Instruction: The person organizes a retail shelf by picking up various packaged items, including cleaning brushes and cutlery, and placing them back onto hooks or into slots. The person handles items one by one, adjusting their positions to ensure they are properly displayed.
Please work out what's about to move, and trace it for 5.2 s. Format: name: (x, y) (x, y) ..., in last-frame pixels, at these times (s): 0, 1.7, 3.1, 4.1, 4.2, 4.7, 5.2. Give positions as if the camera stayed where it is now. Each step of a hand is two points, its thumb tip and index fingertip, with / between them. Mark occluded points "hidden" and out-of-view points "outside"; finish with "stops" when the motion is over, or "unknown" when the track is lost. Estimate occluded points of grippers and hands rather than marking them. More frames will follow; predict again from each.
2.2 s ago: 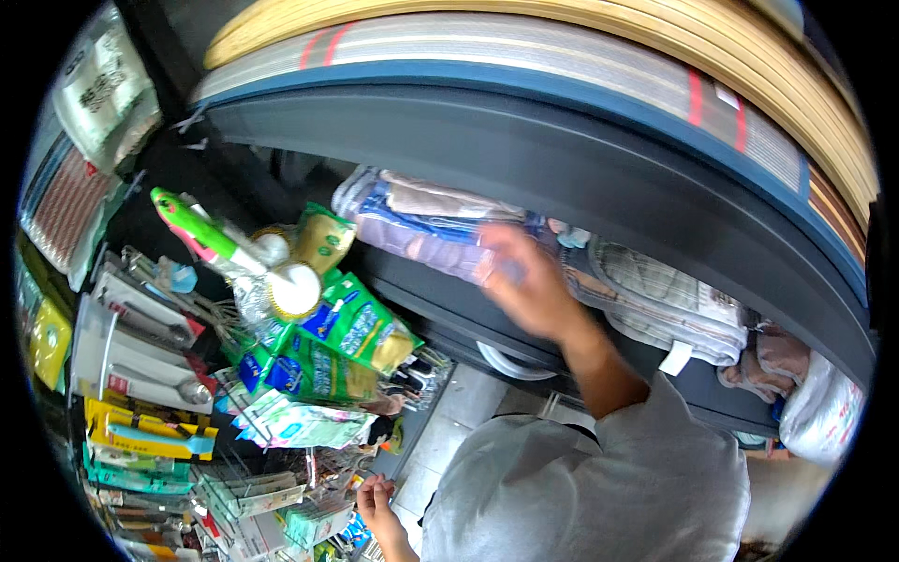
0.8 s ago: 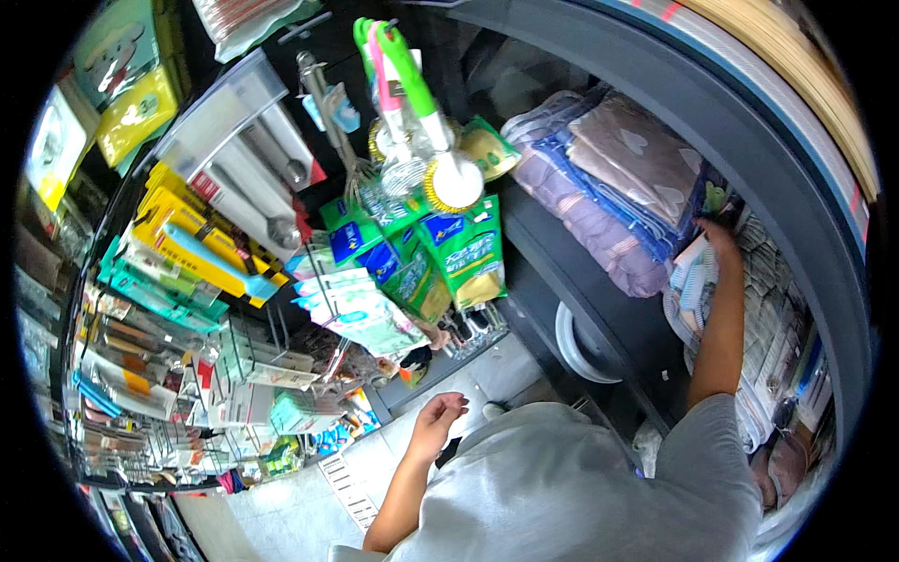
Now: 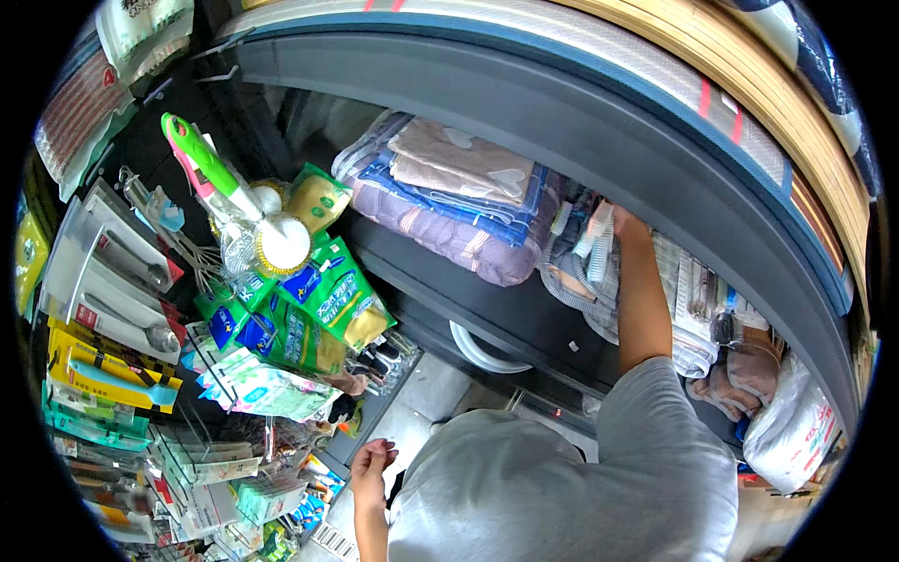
pink long-handled scrub brush: (600, 239) (533, 381) outside outside outside (334, 539) (343, 501)
light blue long-handled scrub brush: hidden hidden (365, 558) (370, 558) (365, 556) (354, 538) (361, 529)
light blue long-handled scrub brush: hidden hidden outside outside (371, 561) (358, 545) hidden
left hand: (378, 446)/(384, 442) (383, 501)/(387, 490) (339, 555)/(345, 542) outside/(342, 552) (340, 560)/(344, 551) (336, 538)/(336, 528) (335, 523)/(336, 516)
right hand: (575, 168)/(580, 165) (503, 315)/(482, 312) outside/(354, 560) outside/(365, 561) (360, 559)/(361, 556) (347, 525)/(349, 526) (358, 522)/(354, 511)

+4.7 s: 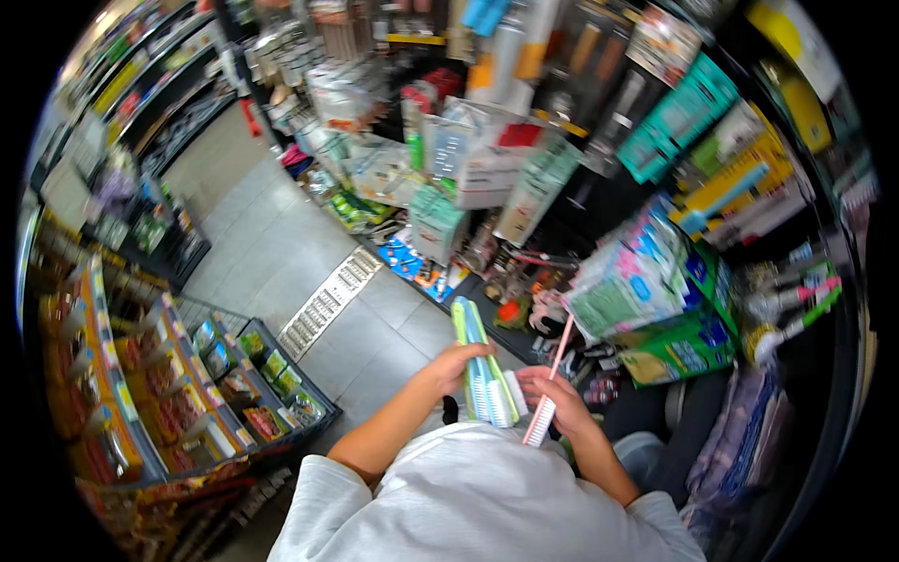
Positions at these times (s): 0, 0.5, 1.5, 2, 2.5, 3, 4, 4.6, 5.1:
pink long-handled scrub brush: (552, 379) (580, 379) (824, 363) (818, 334) (826, 310) stops
light green long-handled scrub brush: hidden hidden hidden hidden hidden (684, 381) (820, 341) (832, 348) (832, 348)
light blue long-handled scrub brush: (486, 365) (497, 374) (523, 354) (506, 353) (537, 358) (614, 369) (601, 374) (673, 359) (810, 351)
light blue long-handled scrub brush: (475, 368) hidden hidden hidden hidden (604, 366) (591, 368) (627, 367) (614, 379)
left hand: (489, 348)/(492, 345) (503, 347)/(504, 345) (527, 337)/(527, 337) (509, 338)/(509, 333) (543, 341)/(540, 336) (622, 359)/(626, 350) (606, 357)/(606, 351) (642, 342)/(637, 352) (631, 347)/(624, 365)
right hand: (538, 378)/(522, 373) (539, 389)/(535, 377) (797, 368)/(791, 356) (798, 339)/(792, 331) (801, 350)/(802, 345) (638, 382)/(632, 382) (804, 340)/(798, 337) (666, 383)/(662, 383) (806, 356)/(800, 352)

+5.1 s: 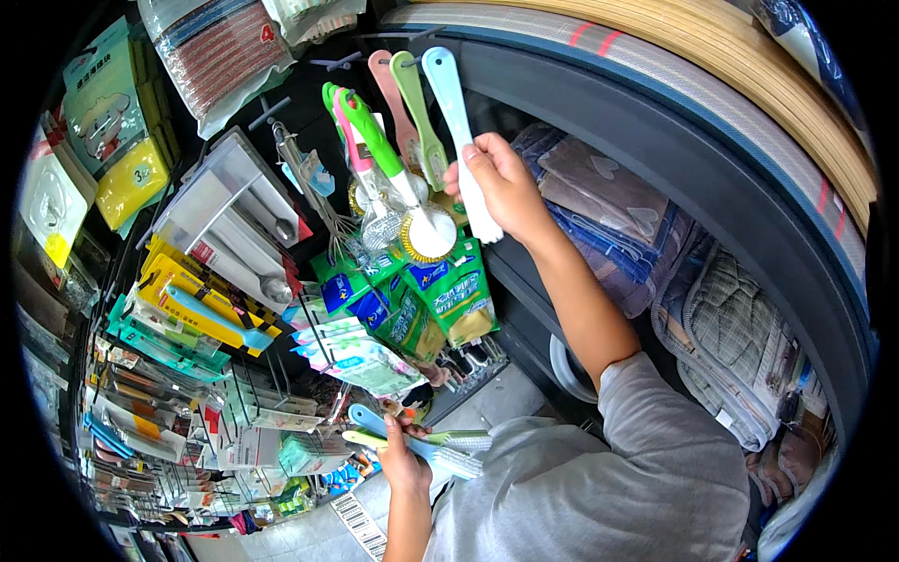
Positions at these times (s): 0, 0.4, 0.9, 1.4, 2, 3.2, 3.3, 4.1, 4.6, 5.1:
light blue long-handled scrub brush: (461, 140) (472, 105) (449, 115) (407, 118) (407, 118) (407, 118) (407, 118) (407, 118) (407, 118) hidden
light blue long-handled scrub brush: (413, 443) (410, 446) (417, 442) (415, 447) (438, 383) (459, 114) (464, 111) (447, 116) (427, 119) (405, 121)
light green long-handled scrub brush: (410, 443) (408, 446) (416, 442) (415, 445) (423, 420) (439, 421) (440, 422) (427, 423) (427, 427) (397, 412)
light green long-handled scrub brush: hidden hidden hidden hidden (425, 436) (420, 437) (422, 436) (407, 434) (407, 440) (380, 428)
left hand: (384, 417)/(405, 424) (380, 423)/(400, 430) (390, 418)/(407, 425) (392, 424)/(408, 428) (405, 405)/(420, 401) (428, 397)/(444, 398) (428, 397)/(444, 398) (414, 399)/(429, 400) (414, 401)/(430, 403) (375, 390)/(393, 384)
right hand: (466, 151)/(461, 159) (475, 125)/(471, 110) (455, 139)/(462, 114) (442, 172)/(451, 162) (444, 396)/(445, 390) (458, 132)/(474, 132) (456, 129)/(473, 131) (439, 138)/(459, 138) (424, 133)/(444, 131) (413, 408)/(415, 388)

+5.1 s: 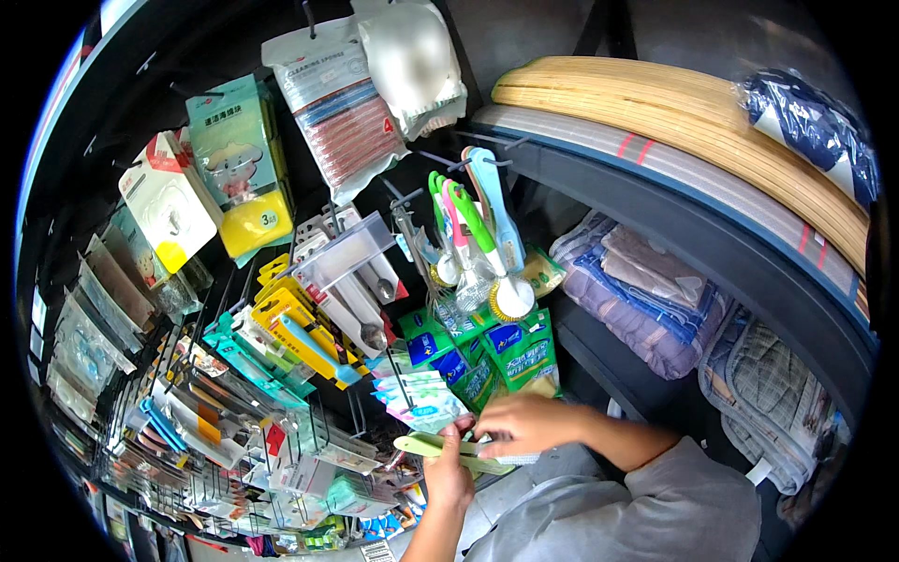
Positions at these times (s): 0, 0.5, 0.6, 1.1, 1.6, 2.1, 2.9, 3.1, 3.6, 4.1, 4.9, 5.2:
light green long-handled scrub brush: (468, 448) (546, 226) (543, 218) (526, 202) (511, 217) stops
light green long-handled scrub brush: (454, 457) (460, 458) (461, 464) (464, 465) (470, 460) (514, 315) (524, 218) stops
left hand: (451, 429)/(467, 425) (442, 428)/(461, 419) (448, 433)/(467, 426) (459, 436)/(476, 438) (463, 437)/(480, 440) (505, 430)/(474, 392) (481, 476)/(483, 460) (472, 487)/(474, 475) (451, 508)/(457, 502) (399, 522)/(370, 504) outside/(274, 557) outside/(329, 556)
right hand: (484, 443)/(487, 428) (547, 244)/(541, 228) (546, 229)/(545, 205) (524, 216)/(534, 190) (511, 257)/(529, 229) (515, 352)/(517, 354) (537, 244)/(543, 231) (580, 271)/(586, 250) (619, 337)/(624, 326) (677, 424)/(695, 415) (705, 451)/(726, 425) (707, 439)/(723, 414)

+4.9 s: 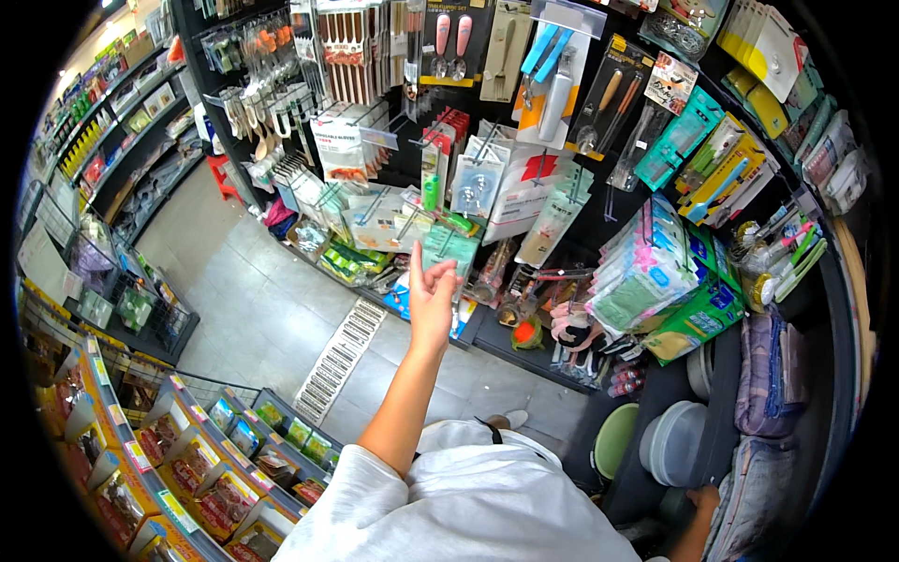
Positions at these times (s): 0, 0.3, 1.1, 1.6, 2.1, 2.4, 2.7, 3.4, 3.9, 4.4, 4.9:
left hand: (456, 274)/(422, 247) (499, 328)/(473, 296) (556, 371)/(541, 335) (536, 325)/(508, 289) (481, 280)/(451, 261) (625, 315)/(606, 276) (664, 378)/(663, 335) (638, 348)/(620, 301) (611, 333)/(584, 286) stops

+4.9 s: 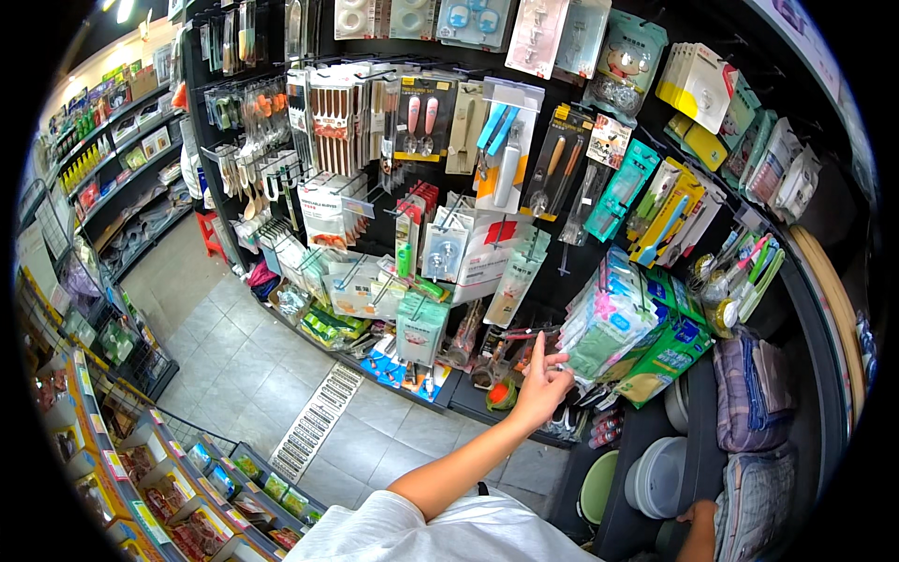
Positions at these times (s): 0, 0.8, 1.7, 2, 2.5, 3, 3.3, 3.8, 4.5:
left hand: (567, 372)/(537, 336) (568, 381)/(542, 345) (556, 472)/(565, 448) (559, 477)/(571, 452) (557, 483)/(567, 461) unknown

